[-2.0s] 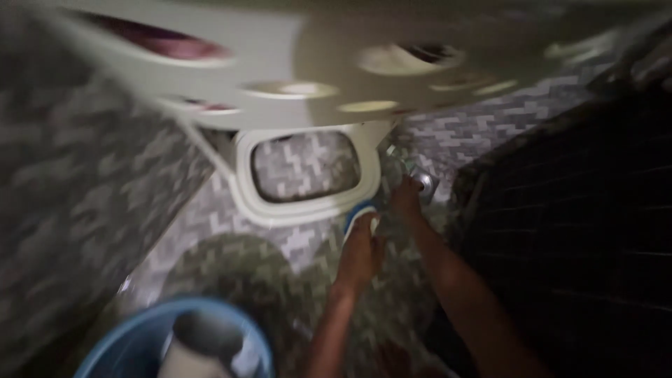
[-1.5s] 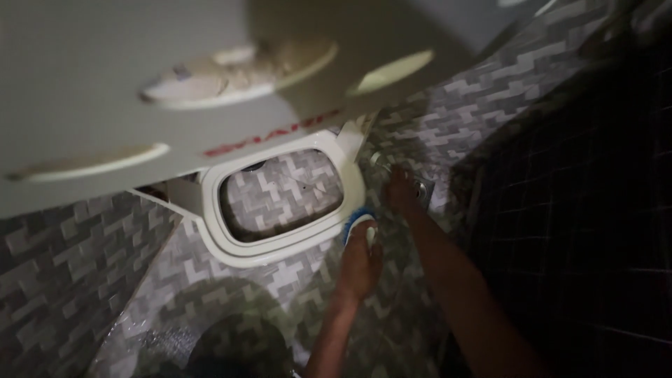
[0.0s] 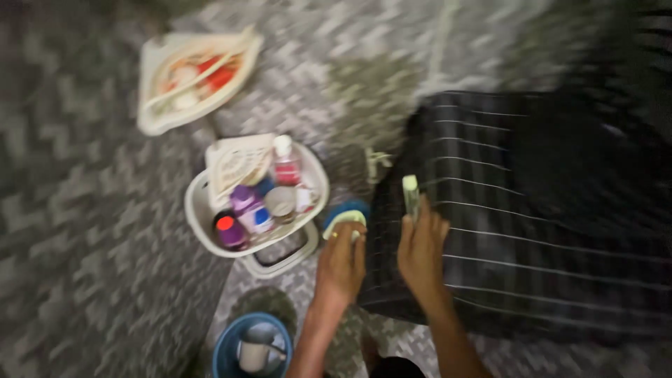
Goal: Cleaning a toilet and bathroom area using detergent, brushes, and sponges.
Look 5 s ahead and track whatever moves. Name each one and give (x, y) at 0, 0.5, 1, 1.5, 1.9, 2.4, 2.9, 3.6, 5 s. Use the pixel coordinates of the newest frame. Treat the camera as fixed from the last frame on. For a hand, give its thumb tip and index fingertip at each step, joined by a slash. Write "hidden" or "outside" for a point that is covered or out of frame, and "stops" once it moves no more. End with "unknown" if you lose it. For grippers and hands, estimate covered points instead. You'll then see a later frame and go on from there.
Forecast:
blue and white scrub brush: (344, 219) (417, 232) (267, 258) (211, 227) (209, 213) (215, 189) (407, 123) (445, 125) (255, 162)
small green bottle with white cap: (412, 200) (481, 199) (478, 209) stops
tall pale bottle with purple cap: (250, 208) (250, 208) (250, 208) (246, 197) (248, 204) (262, 160) (499, 98) (509, 121) (494, 133)
pump bottle with red label: (285, 163) (285, 163) (285, 163) (285, 163) (285, 163) (285, 163) (285, 163) (285, 163) (310, 159)
left hand: (360, 236)/(361, 228) (423, 248)/(423, 238) (290, 269)/(285, 253) (234, 238)/(228, 225) (230, 224)/(225, 210) (241, 203)/(232, 185) (425, 148)/(428, 124) (458, 150)/(465, 127) (274, 185)/(272, 164)
right hand: (405, 219)/(421, 196) (482, 218)/(503, 192) (297, 234)/(297, 206) (252, 204)/(246, 180) (251, 206)/(245, 189) (262, 175)/(272, 145) (492, 91)/(541, 90) (486, 134)/(539, 130) (315, 144)/(312, 136)

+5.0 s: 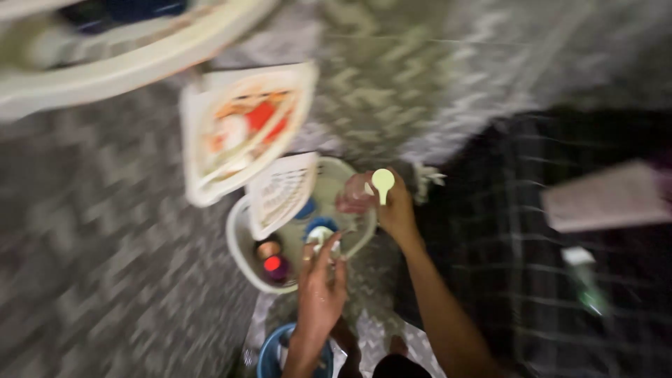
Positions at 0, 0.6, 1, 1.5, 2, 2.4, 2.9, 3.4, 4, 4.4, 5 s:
blue and white scrub brush: (321, 233) (571, 270) (577, 283) (573, 284) (442, 304) (286, 315) (282, 282) (337, 259) (533, 329) (602, 368) outside
pump bottle with red label: (362, 191) outside outside outside (653, 273) stops
clear plastic cup with dark label: (327, 229) (327, 229) (327, 229) (327, 229) (327, 229) (327, 229) (328, 230) (388, 242) (662, 362) outside outside
left hand: (344, 262)/(340, 236) (605, 321)/(617, 284) (599, 314)/(619, 282) (605, 326)/(610, 283) (451, 341)/(460, 305) (314, 330)/(308, 307) (312, 292)/(296, 275) (367, 283)/(355, 258) outside/(569, 341) outside/(637, 372) outside
right hand: (375, 188)/(372, 178) outside outside outside (522, 323)/(552, 308) (352, 281)/(353, 269) (338, 241)/(342, 238) (411, 250)/(404, 247) outside outside outside/(635, 367)

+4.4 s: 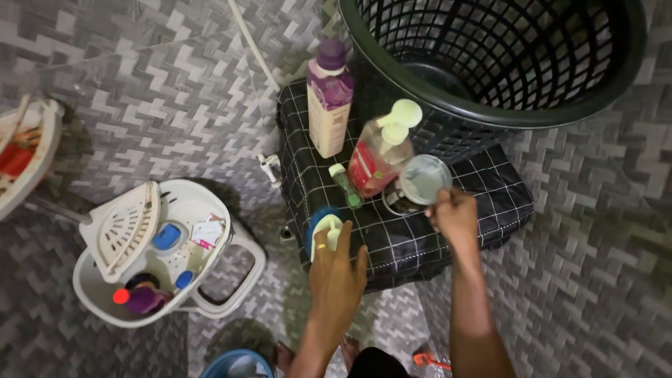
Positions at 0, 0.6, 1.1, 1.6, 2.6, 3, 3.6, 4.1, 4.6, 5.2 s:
blue and white scrub brush: (326, 229) (309, 262) (169, 355) outside (154, 282) (334, 258) (439, 218) (364, 251) (153, 363) (97, 362)
purple bottle with red cap: (141, 300) (141, 300) (141, 300) (140, 296) (208, 249) (417, 246) (472, 167) (471, 175) hidden hidden
left hand: (364, 247)/(347, 221) (347, 273)/(325, 251) (215, 350)/(184, 338) (108, 377)/(81, 376) (198, 292)/(173, 269) (359, 287)/(352, 261) (468, 240)/(460, 223) (390, 268)/(382, 250) (199, 362)/(174, 346) (144, 339)/(106, 339)
right hand: (441, 191)/(431, 197) (379, 251)/(394, 226) (235, 310)/(234, 286) (138, 301)/(134, 278) (207, 241)/(217, 229) (440, 228)/(450, 231) (469, 173)/(484, 158) (401, 239)/(410, 214) (211, 317)/(205, 294) (192, 287)/(182, 273)

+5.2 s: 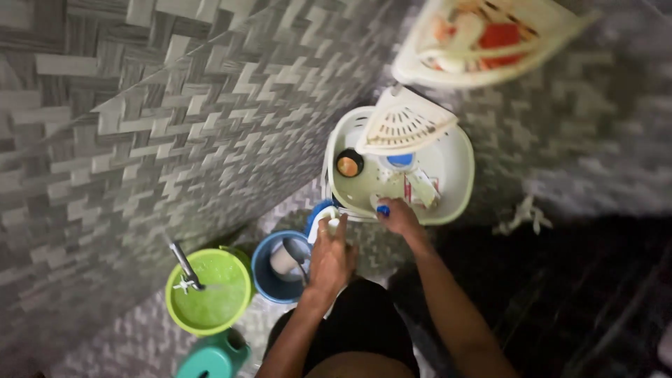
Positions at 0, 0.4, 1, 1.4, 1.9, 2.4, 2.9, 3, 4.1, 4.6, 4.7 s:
blue and white scrub brush: (322, 218) (343, 188) (336, 180) (328, 186) (318, 191) (317, 197) (318, 207) (316, 209) (314, 213) (320, 246) (319, 252)
white bottle with blue cap: (381, 208) (389, 191) (379, 177) (369, 180) (356, 181) (353, 190) (352, 197) (349, 200) (346, 213) (336, 265) (333, 269)
white tub with blue sponge: (400, 160) (400, 160) (400, 160) (389, 168) (376, 174) (372, 191) (372, 195) (371, 196) (375, 197) (391, 229) (386, 257)
left hand: (356, 246)/(342, 214) (381, 211)/(362, 180) (376, 190)/(362, 177) (366, 193)/(352, 180) (356, 193)/(341, 181) (356, 200)/(340, 188) (357, 208)/(341, 199) (356, 209)/(339, 200) (355, 218)/(340, 209) (347, 273)/(337, 257) (346, 286)/(337, 269)
right hand: (377, 215)/(382, 197) (382, 197)/(383, 184) (416, 160)/(417, 162) (389, 167)/(389, 159) (376, 179)/(381, 157) (375, 187)/(378, 171) (360, 190)/(379, 176) (361, 194)/(388, 183) (389, 194)/(384, 192) (413, 234)/(410, 224) (406, 258)/(403, 247)

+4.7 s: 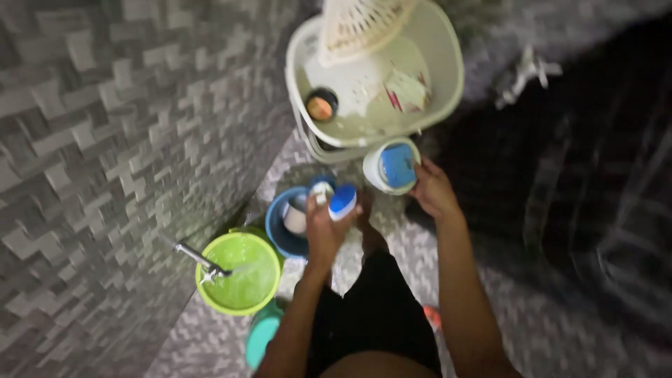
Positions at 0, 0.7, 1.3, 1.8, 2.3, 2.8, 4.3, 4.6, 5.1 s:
blue and white scrub brush: (320, 191) (386, 74) stops
white bottle with blue cap: (342, 203) (383, 152) (389, 240) (385, 239) (394, 245) (406, 235) stops
white tub with blue sponge: (394, 167) (426, 211) (420, 260) (397, 246) (408, 243) stops
black cup with orange soap: (321, 105) (321, 105) (321, 105) hidden hidden hidden (324, 105) (336, 106) (399, 169)
left hand: (362, 214)/(347, 201) (393, 172)/(389, 152) (387, 246)/(393, 227) (383, 242)/(384, 229) (393, 249)/(394, 235) (406, 244)/(402, 223) (353, 112)/(336, 86) (352, 116)/(335, 89) (381, 194)/(374, 165)
right hand: (415, 163)/(408, 154) (439, 218)/(435, 208) (426, 270)/(426, 263) (405, 257)/(406, 252) (405, 262)/(415, 259) (412, 244)/(422, 236) (337, 102)/(340, 101) (347, 109)/(357, 96) (412, 177)/(416, 177)

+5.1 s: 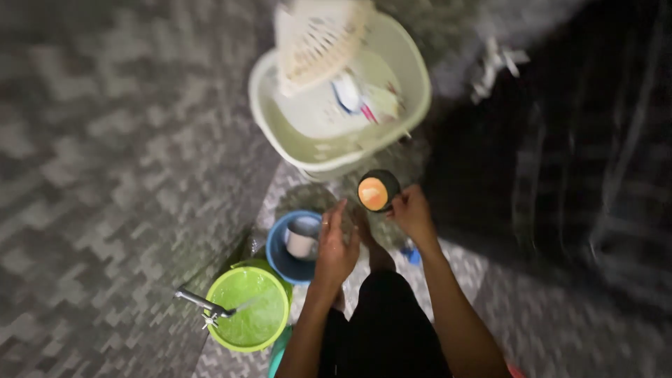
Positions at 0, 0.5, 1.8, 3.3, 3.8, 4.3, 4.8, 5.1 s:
black cup with orange soap: (378, 191) (417, 278) (413, 268) (331, 76) outside outside outside outside
left hand: (355, 228)/(341, 199) (394, 277)/(396, 258) (417, 278)/(413, 259) (373, 108)/(288, 46) outside outside outside outside
right hand: (394, 196)/(399, 195) (425, 286)/(425, 290) (421, 278)/(426, 281) outside outside outside unknown

